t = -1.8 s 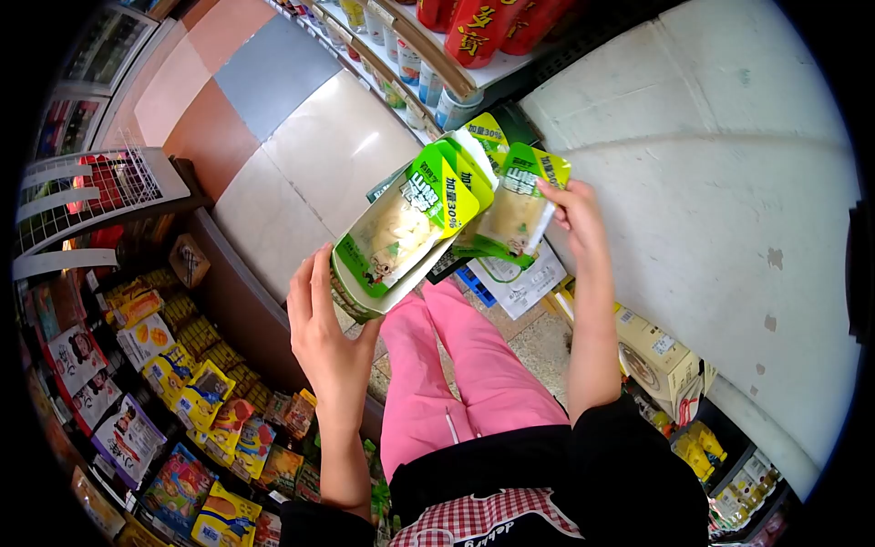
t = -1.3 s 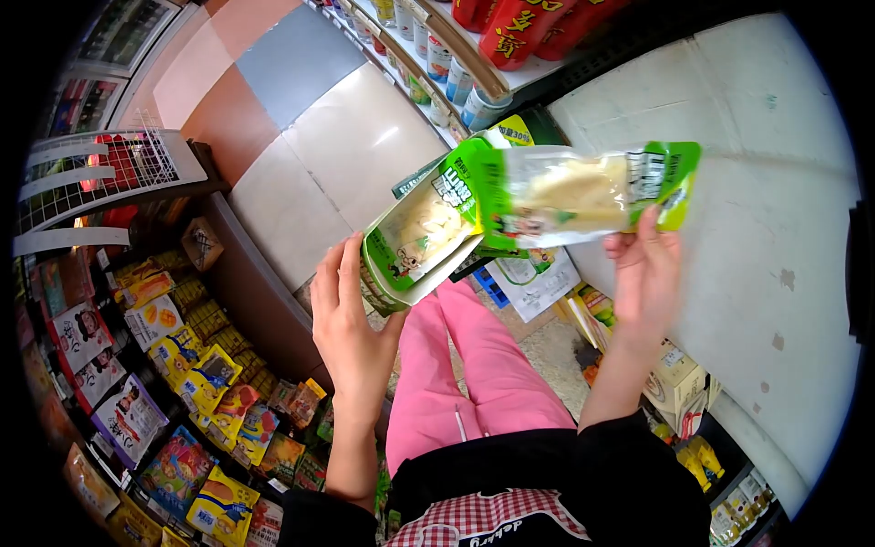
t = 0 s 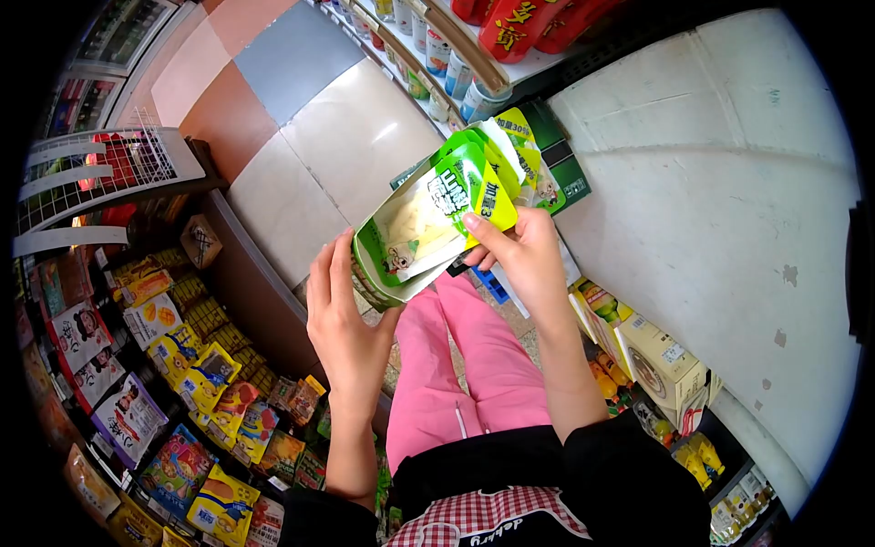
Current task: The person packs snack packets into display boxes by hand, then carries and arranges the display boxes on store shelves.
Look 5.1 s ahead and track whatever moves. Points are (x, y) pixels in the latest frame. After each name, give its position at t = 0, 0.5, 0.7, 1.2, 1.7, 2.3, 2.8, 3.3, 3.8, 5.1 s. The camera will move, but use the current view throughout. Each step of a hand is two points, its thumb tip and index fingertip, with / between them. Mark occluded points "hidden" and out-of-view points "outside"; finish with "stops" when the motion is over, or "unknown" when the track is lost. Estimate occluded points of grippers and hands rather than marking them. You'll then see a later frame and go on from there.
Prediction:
green bamboo shoot display box: (428, 226) (429, 226) (428, 226) (430, 223) (430, 224) (429, 222) (414, 245) (416, 245) (428, 229) (436, 223)
green bamboo shoot snack packet: (437, 216) (432, 212) (433, 212) (434, 211) (432, 212) (432, 213) (402, 248) hidden hidden hidden
green bamboo shoot snack packet: hidden hidden hidden (506, 228) (501, 231) (611, 229) (484, 188) (444, 201) (432, 216) (424, 231)
right hand: (462, 218)/(463, 228) (469, 200)/(471, 210) (474, 205)/(477, 210) (521, 201)/(547, 191) (507, 210)/(523, 203) (629, 248)/(634, 230) (486, 220)/(491, 218) (462, 224)/(472, 225) (487, 206)/(490, 214) (531, 183)/(550, 161)

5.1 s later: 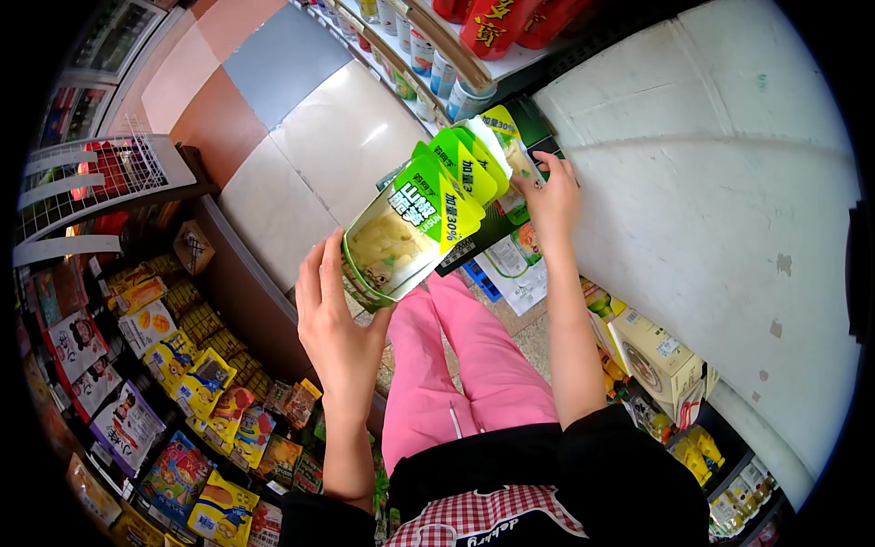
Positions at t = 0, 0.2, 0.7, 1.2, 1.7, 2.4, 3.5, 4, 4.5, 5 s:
green bamboo shoot display box: (420, 222) (420, 221) (421, 221) (419, 220) (398, 245) (419, 222) (428, 227) (492, 202) (483, 207) (483, 207)
green bamboo shoot snack packet: (407, 230) (408, 229) (409, 229) (408, 228) (377, 253) hidden hidden hidden hidden hidden
green bamboo shoot snack packet: (514, 161) (515, 164) (510, 218) (566, 182) (455, 185) (409, 225) (388, 254) (435, 234) (431, 227) (431, 227)
left hand: (383, 305)/(340, 233) (384, 305)/(340, 232) (384, 305)/(340, 232) (381, 303)/(339, 233) (382, 304)/(339, 235) (380, 304)/(339, 235) (380, 319)/(332, 267) (435, 268)/(400, 216) (493, 278)/(412, 219) (528, 239)/(507, 177)
right hand: (517, 180)/(536, 157) (512, 183)/(532, 162) (500, 199)/(511, 183) (576, 200)/(582, 181) (497, 214)/(489, 197) (457, 240)/(463, 210) (524, 170)/(522, 169) (594, 179)/(593, 174) (576, 204)/(588, 173) (498, 225)/(516, 166)

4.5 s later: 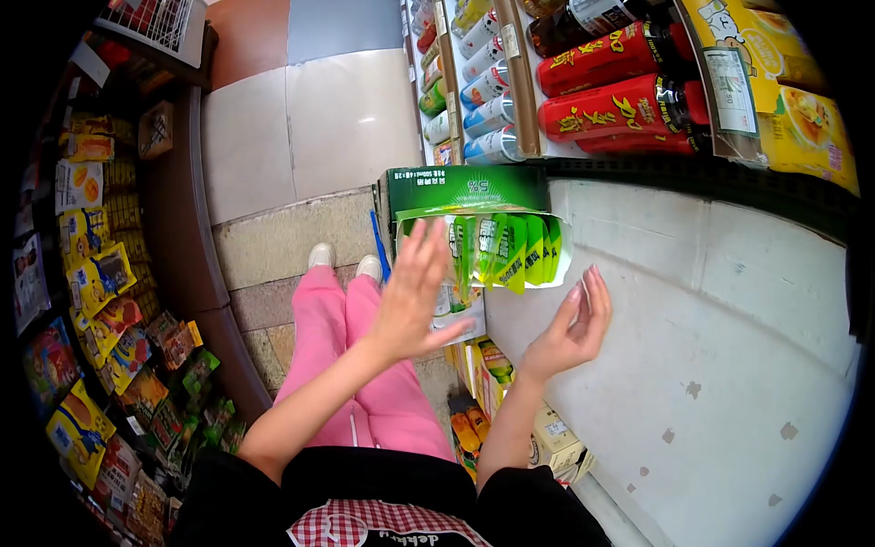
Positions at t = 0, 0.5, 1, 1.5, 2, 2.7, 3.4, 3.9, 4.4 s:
green bamboo shoot display box: (485, 250) (485, 250) (485, 250) (483, 248) (486, 246) (488, 253) (480, 257) (335, 314) outside
green bamboo shoot snack packet: (458, 250) (458, 250) (458, 250) (444, 247) (451, 248) (458, 260) (447, 286) (316, 402) outside
left hand: (467, 316)/(444, 236) (511, 296)/(523, 241) (509, 300)/(515, 238) (430, 208)/(437, 194) (443, 218)/(455, 207) (449, 223)/(444, 221) (434, 242)/(429, 241) (255, 341)/(252, 346) outside
right hand: (568, 288)/(587, 270) (508, 277)/(539, 238) (492, 277)/(543, 242) (479, 296)/(476, 297) (458, 286)/(464, 287) (461, 289)/(458, 293) (462, 300)/(459, 309) (392, 367)/(402, 358) outside

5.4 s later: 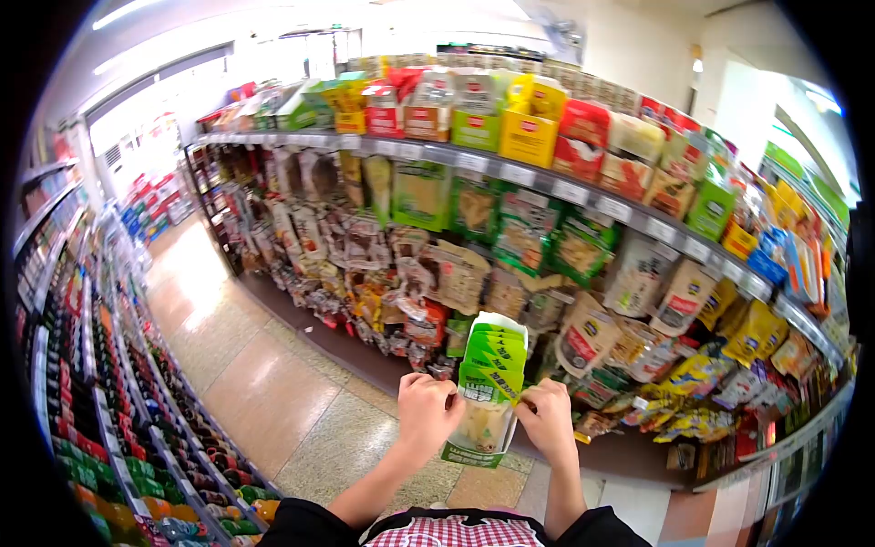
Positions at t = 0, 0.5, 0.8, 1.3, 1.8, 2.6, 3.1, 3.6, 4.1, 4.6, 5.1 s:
green bamboo shoot display box: (487, 390) (315, 319) (282, 254) (266, 178) (261, 129) (306, 110) (295, 113) (287, 112) (299, 104) (305, 106) (308, 107)
green bamboo shoot snack packet: (484, 410) (313, 329) (280, 260) (263, 180) (264, 121) (308, 99) (298, 103) (289, 103) (300, 96) (306, 99) (308, 100)
left hand: (457, 397)/(453, 399) (294, 329)/(292, 334) (265, 263)/(264, 267) (251, 179)/(248, 184) (242, 116)/(243, 117) (283, 99)/(282, 102) (288, 100)/(288, 103) (271, 102)/(275, 106) (279, 127)/(282, 113) stops
right hand: (516, 406)/(518, 408) (339, 320)/(345, 321) (300, 254)/(308, 258) (277, 175)/(283, 178) (260, 113)/(268, 115) (303, 97)/(312, 96) (273, 100)/(278, 96) (275, 132)/(266, 114) (293, 124)/(284, 107) (297, 121)/(291, 110) (300, 124)/(295, 113)

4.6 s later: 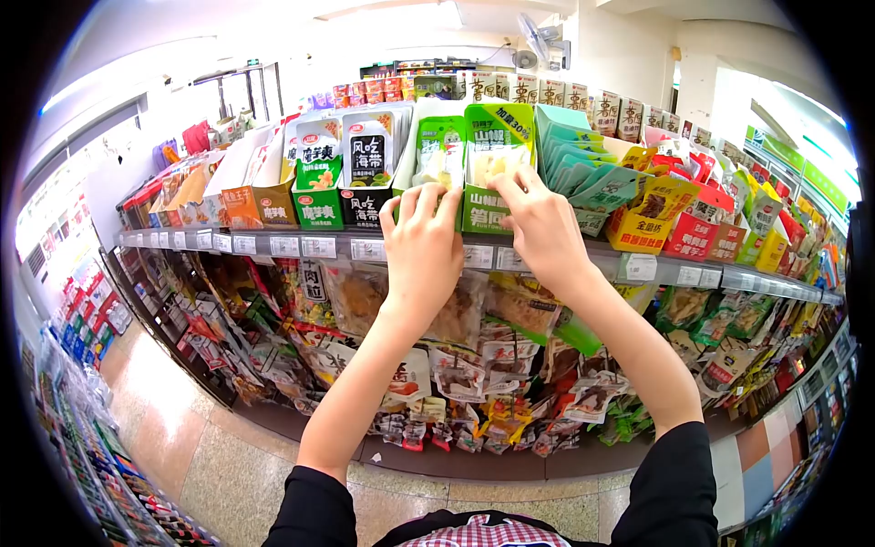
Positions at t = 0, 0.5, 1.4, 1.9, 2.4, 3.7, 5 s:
left hand: (443, 232)/(457, 189) (445, 234)/(457, 191) (473, 229)/(489, 187) (568, 257)/(585, 216) (579, 251)/(586, 209) (587, 216)/(592, 204) (617, 248)/(583, 188)
right hand: (514, 217)/(496, 186) (519, 224)/(495, 193) (543, 253)/(534, 202) (644, 223)/(652, 189) (615, 185)/(613, 159) (598, 137)/(592, 114) (588, 141)/(590, 109)

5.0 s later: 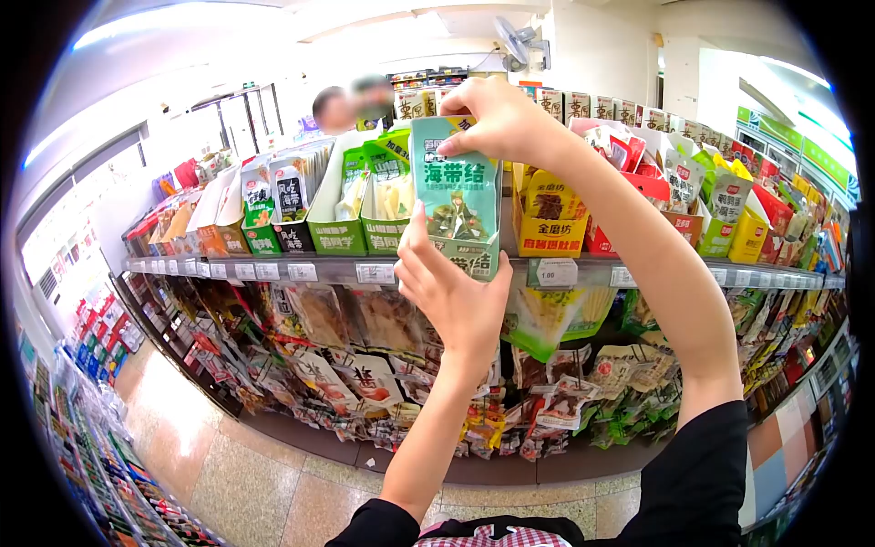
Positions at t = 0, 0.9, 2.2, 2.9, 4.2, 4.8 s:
teal kelp snack display box: (457, 198) (457, 217) (496, 285) (739, 513) hidden hidden
left hand: (494, 257)/(418, 207) (405, 265)/(490, 257) (408, 351)/(501, 336) outside/(688, 532) (788, 472)/(775, 503) unknown
right hand: (440, 157)/(450, 121) (437, 173)/(442, 137) (495, 295)/(522, 249) unknown

